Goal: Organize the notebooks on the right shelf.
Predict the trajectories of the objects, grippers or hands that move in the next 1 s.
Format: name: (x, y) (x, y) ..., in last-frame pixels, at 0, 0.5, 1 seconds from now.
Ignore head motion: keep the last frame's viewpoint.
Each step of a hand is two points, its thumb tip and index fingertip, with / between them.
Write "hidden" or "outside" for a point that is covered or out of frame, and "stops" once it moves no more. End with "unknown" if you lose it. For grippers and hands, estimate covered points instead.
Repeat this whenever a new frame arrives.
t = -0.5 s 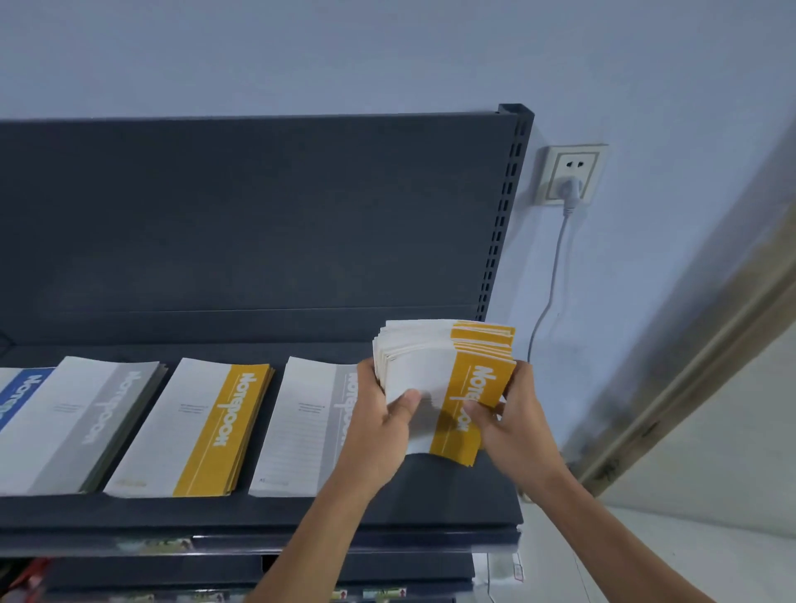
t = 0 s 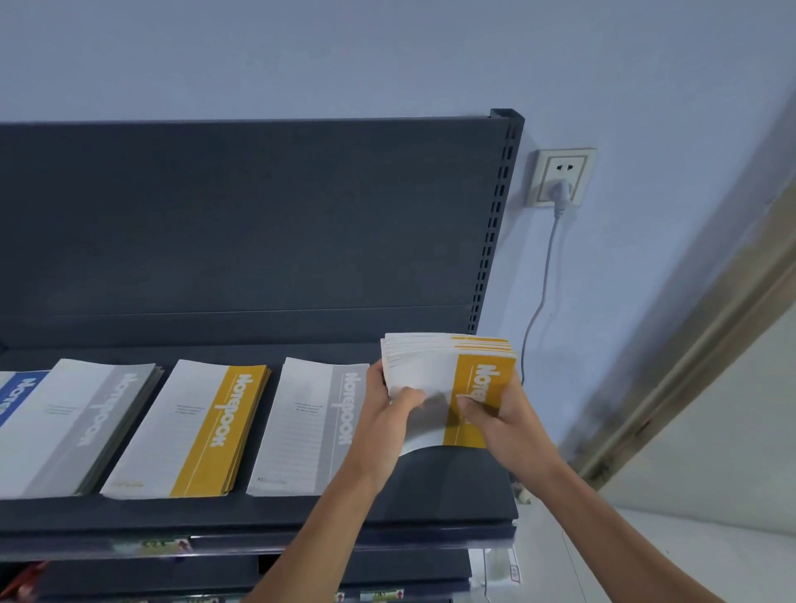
stack of white and yellow notebooks: (446, 392) (444, 389) (445, 420)
left hand: (424, 395)/(411, 361) (410, 374)/(398, 359) (414, 383)/(399, 389)
right hand: (458, 396)/(466, 369) (467, 392)/(472, 375) (464, 409)/(467, 409)

